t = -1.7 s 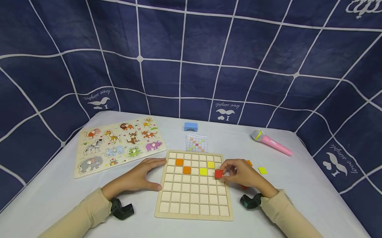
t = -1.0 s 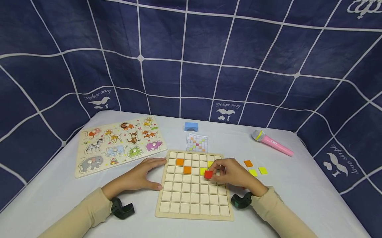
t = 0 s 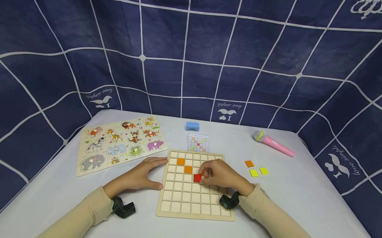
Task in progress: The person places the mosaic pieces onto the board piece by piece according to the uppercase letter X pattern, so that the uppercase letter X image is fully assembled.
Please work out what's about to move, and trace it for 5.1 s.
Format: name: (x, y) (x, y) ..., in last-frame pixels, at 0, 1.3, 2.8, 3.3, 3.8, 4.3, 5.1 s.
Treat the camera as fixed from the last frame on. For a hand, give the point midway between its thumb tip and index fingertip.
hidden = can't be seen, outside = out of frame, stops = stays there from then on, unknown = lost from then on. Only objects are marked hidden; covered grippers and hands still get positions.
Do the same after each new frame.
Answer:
yellow square mosaic tile: (264, 171) (264, 171) (264, 171) (264, 171) (264, 170) (263, 170) (249, 170)
right hand: (199, 182) (206, 181) (255, 167) (266, 168) (266, 174) (265, 174) (251, 175)

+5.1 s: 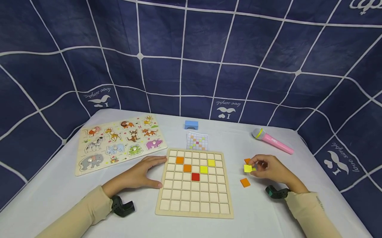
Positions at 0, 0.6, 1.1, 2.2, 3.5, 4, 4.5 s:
yellow square mosaic tile: (248, 169) (236, 171) (226, 174) (204, 178) (190, 184) (186, 185) (186, 185)
right hand: (250, 173) (238, 176) (228, 178) (205, 182) (189, 188) (186, 189) (186, 190)

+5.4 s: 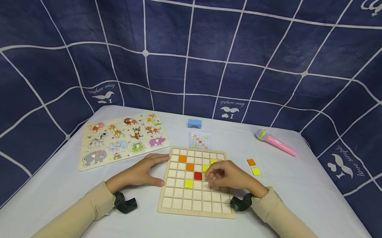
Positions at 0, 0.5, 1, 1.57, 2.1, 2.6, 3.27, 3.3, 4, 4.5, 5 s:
orange square mosaic tile: (248, 183) (248, 183) (248, 183) (248, 183) (247, 182) (241, 180) (230, 181) (230, 181) (219, 182) (211, 184) (207, 185)
right hand: (206, 184) (227, 178) (243, 179) (249, 184) (249, 186) (242, 183) (230, 185) (230, 185) (219, 187) (211, 188) (207, 190)

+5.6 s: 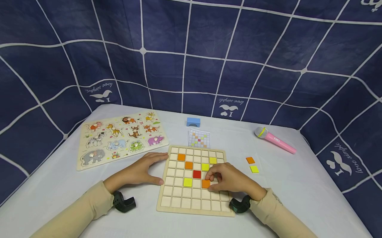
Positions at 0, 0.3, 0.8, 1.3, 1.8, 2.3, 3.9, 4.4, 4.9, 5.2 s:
yellow square mosaic tile: (254, 169) (254, 169) (254, 169) (254, 169) (254, 169) (254, 169) (244, 163) (233, 165) (222, 168) (215, 172)
right hand: (206, 189) (208, 187) (219, 177) (237, 165) (249, 162) (256, 166) (245, 167) (234, 168) (222, 173) (215, 177)

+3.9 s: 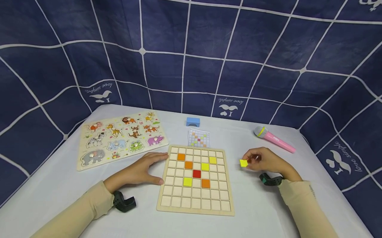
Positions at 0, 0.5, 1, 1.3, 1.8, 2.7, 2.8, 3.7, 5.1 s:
yellow square mosaic tile: (244, 163) (233, 164) (221, 168) (215, 172) (204, 178) (189, 185) (187, 186) (178, 190) (177, 191)
right hand: (245, 166) (234, 167) (222, 172) (215, 176) (204, 182) (188, 189) (186, 190) (176, 195) (196, 183)

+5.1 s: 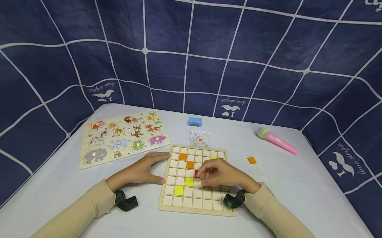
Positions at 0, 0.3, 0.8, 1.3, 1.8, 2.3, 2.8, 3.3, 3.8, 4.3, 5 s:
orange square mosaic tile: (252, 160) (252, 160) (252, 160) (252, 160) (252, 160) (252, 160) (252, 162) (247, 162) (239, 165) (233, 170) (226, 176)
right hand: (198, 184) (209, 179) (226, 171) (244, 158) (255, 156) (254, 161) (253, 164) (248, 166) (241, 169) (234, 173) (226, 180)

